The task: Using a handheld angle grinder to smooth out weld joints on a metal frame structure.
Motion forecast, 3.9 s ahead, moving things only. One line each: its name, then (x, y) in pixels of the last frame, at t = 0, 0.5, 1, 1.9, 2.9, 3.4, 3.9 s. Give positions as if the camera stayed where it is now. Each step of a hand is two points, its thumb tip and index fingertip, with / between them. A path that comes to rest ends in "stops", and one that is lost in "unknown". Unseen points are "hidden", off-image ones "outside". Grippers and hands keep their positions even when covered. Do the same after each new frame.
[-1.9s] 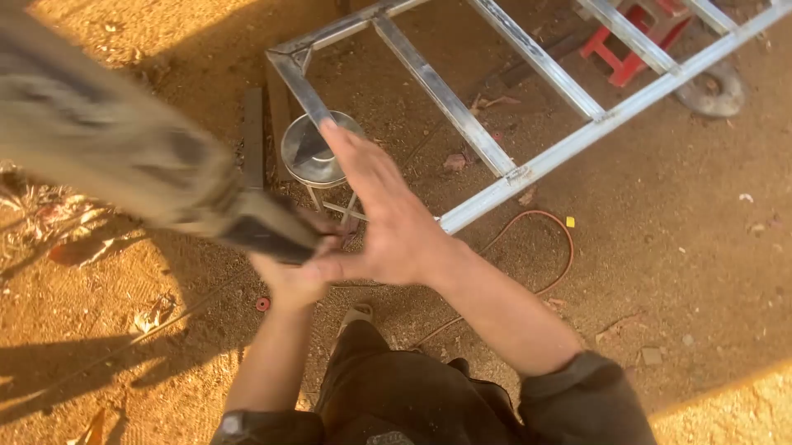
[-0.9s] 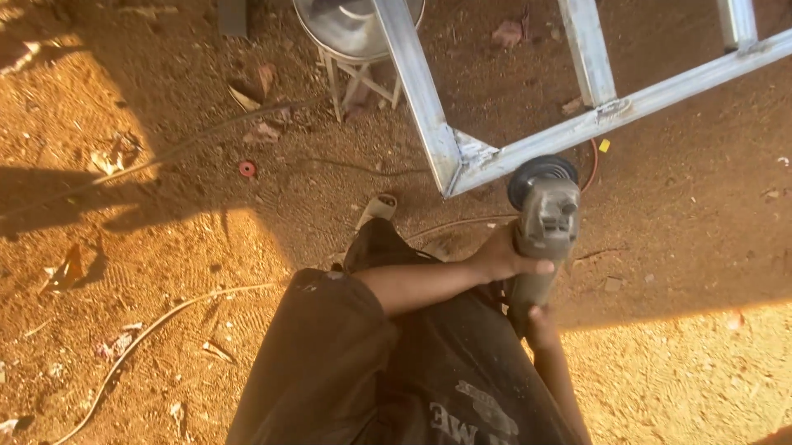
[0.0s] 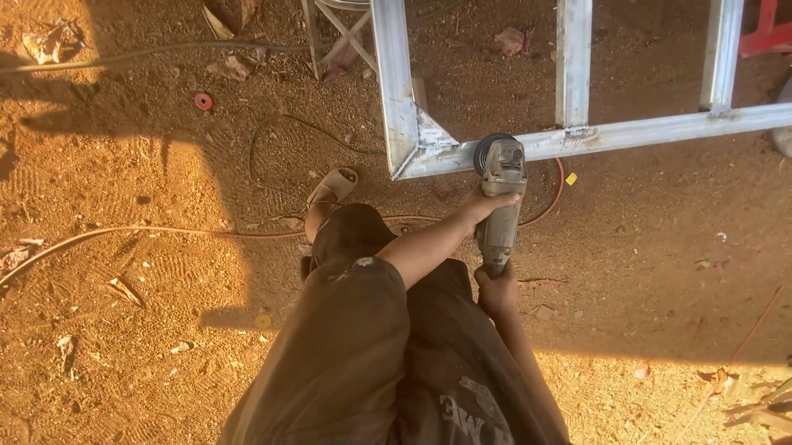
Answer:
gray angle grinder: (499, 200) (486, 193) (486, 195) (470, 200) (450, 208) (444, 216) (446, 215)
left hand: (522, 199)/(508, 189) (515, 190)/(500, 184) (512, 195)/(493, 186) (491, 200)/(477, 189) (473, 209)/(455, 197) (469, 219)/(450, 206) (475, 215)/(452, 204)
right hand: (476, 271)/(489, 267) (472, 266)/(485, 260) (466, 267)/(482, 263) (454, 273)/(475, 264) (440, 284)/(467, 268) (432, 289)/(459, 278) (442, 292)/(465, 275)

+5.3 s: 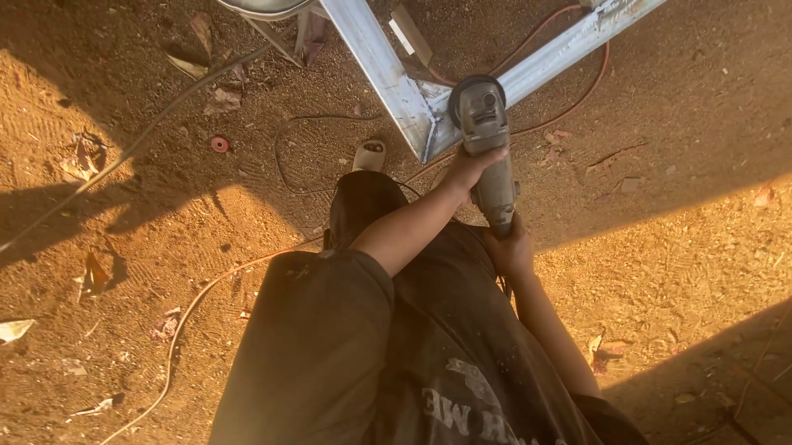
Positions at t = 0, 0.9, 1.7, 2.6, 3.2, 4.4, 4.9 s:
gray angle grinder: (488, 152) (462, 132) (476, 128) (495, 126) (499, 131) (484, 171) (474, 180)
left hand: (527, 149)/(498, 138) (493, 123)/(467, 115) (505, 122)/(480, 116) (518, 121)/(493, 115) (526, 130)/(502, 123) (515, 169)/(485, 156) (509, 177)/(474, 166)
right hand: (483, 234)/(502, 222) (452, 219)/(470, 204) (481, 211)/(506, 193) (526, 201)/(538, 174) (532, 206)/(541, 181) (478, 247)/(499, 231) (466, 255)/(485, 244)

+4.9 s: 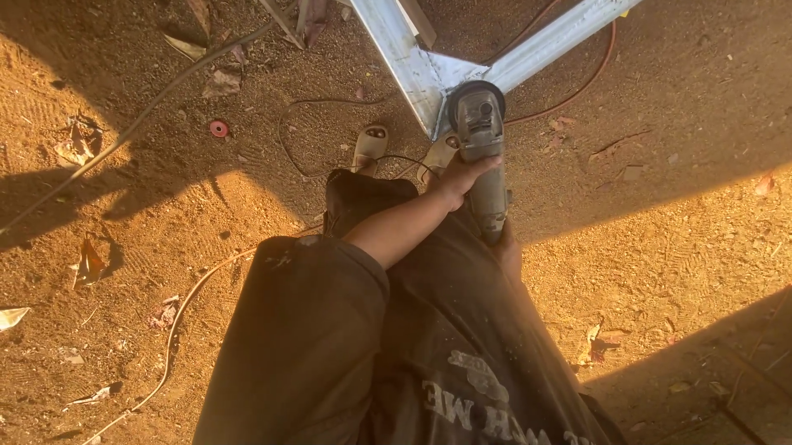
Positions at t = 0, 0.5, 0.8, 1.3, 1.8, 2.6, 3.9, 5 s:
gray angle grinder: (483, 158) (482, 154) (486, 153) (478, 165) (472, 178) (477, 188) (381, 106) (391, 127)
left hand: (521, 152)/(483, 145) (519, 148)/(486, 139) (522, 148)/(489, 140) (508, 157)/(470, 151) (501, 177)/(459, 162) (513, 190)/(484, 176) (425, 117)/(393, 90) (438, 145)/(403, 120)
right hand: (473, 236)/(492, 226) (480, 227)/(501, 216) (483, 232)/(502, 220) (475, 244)/(501, 226) (466, 253)/(488, 240) (476, 256)/(498, 238) (358, 188)/(374, 178) (355, 206)/(376, 193)

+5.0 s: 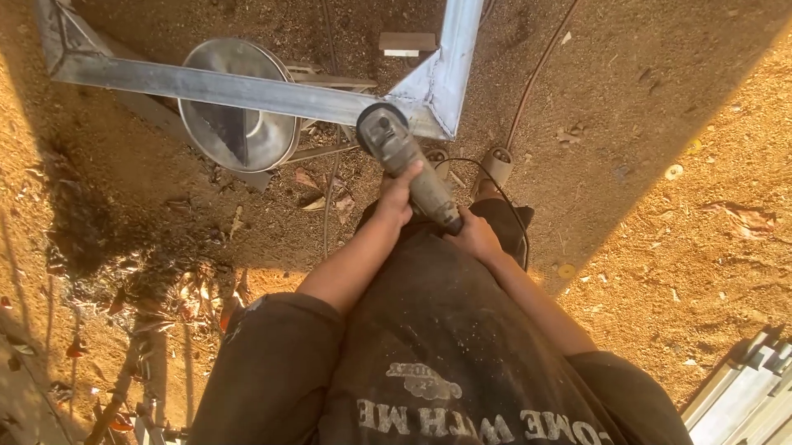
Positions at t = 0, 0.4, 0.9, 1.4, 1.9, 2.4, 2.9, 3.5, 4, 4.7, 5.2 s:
gray angle grinder: (408, 167) (416, 171) (422, 164) (432, 166) (432, 162) (438, 164) (440, 178) (450, 181) (461, 182) (453, 172) (442, 165)
left hand: (432, 158)/(408, 156) (441, 161)/(417, 158) (441, 156)/(420, 152) (454, 158)/(429, 155) (454, 152)/(429, 150) (461, 157)/(434, 155) (463, 170)/(436, 169) (482, 171)/(450, 170) (488, 172)/(458, 172) (483, 161)/(454, 161) (469, 155)/(440, 158)
right hand: (440, 238)/(452, 213) (453, 241)/(463, 222) (457, 239)/(468, 212) (473, 237)/(480, 217) (469, 234)/(478, 217) (473, 237)/(479, 212) (481, 243)/(484, 216) (496, 246)/(495, 220) (510, 247)/(507, 220) (499, 241)/(500, 215) (491, 232)/(492, 210)

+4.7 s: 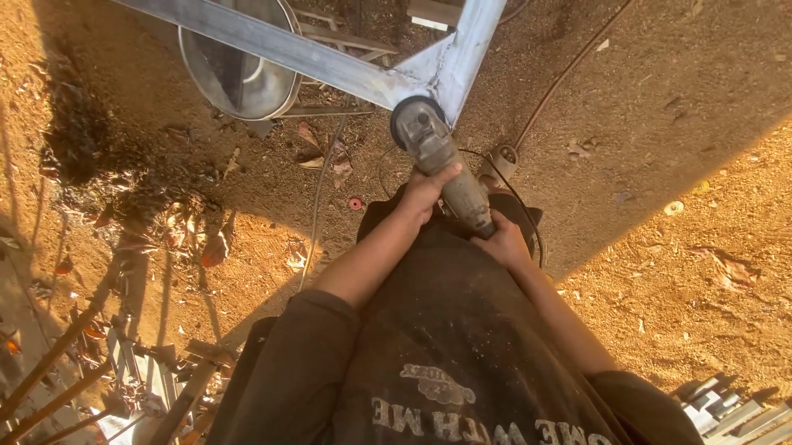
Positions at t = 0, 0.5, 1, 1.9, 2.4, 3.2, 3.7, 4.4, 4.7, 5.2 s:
gray angle grinder: (442, 164) (431, 155) (431, 149) (414, 157) (411, 165) (382, 158) (391, 172) (400, 176) (413, 179) (404, 163)
left hand: (469, 162)/(445, 154) (456, 152)/(431, 147) (455, 143)/(434, 138) (433, 149)/(413, 142) (434, 167)/(415, 148) (395, 168)/(381, 150) (408, 179)/(395, 160) (418, 188)/(407, 166) (427, 193)/(418, 170) (421, 170)/(409, 151)
right hand: (472, 243)/(481, 216) (466, 232)/(474, 210) (462, 228)/(472, 209) (450, 231)/(466, 202) (429, 242)/(451, 217) (398, 236)/(419, 213) (402, 247)/(425, 224) (411, 252)/(431, 229) (416, 256)/(440, 233) (418, 242)/(440, 216)

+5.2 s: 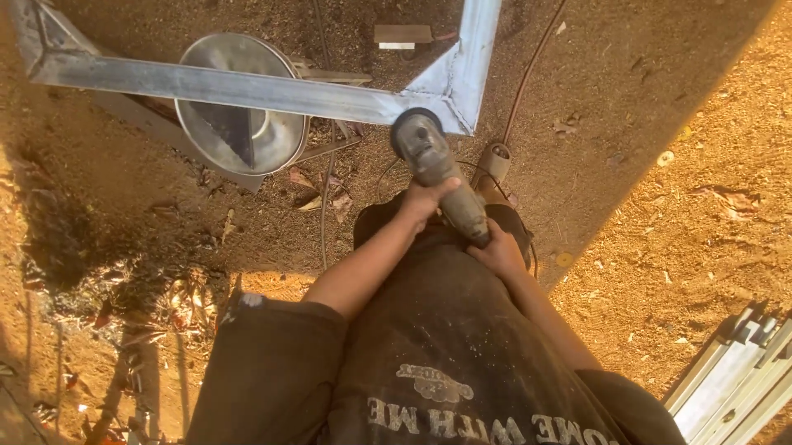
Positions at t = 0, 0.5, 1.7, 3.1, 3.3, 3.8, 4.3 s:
gray angle grinder: (439, 176) (446, 165) (408, 160) (374, 147) (410, 158) (398, 173) (324, 140)
left hand: (473, 176)/(444, 162) (472, 164)/(445, 154) (434, 158)/(411, 149) (384, 145)/(367, 135) (422, 164)/(411, 149) (416, 184)/(401, 164) (338, 127)/(327, 139)
right hand: (469, 249)/(481, 218) (474, 240)/(490, 215) (427, 240)/(448, 218) (386, 228)/(409, 207) (402, 239)/(427, 227) (402, 248)/(424, 236) (344, 216)/(362, 206)

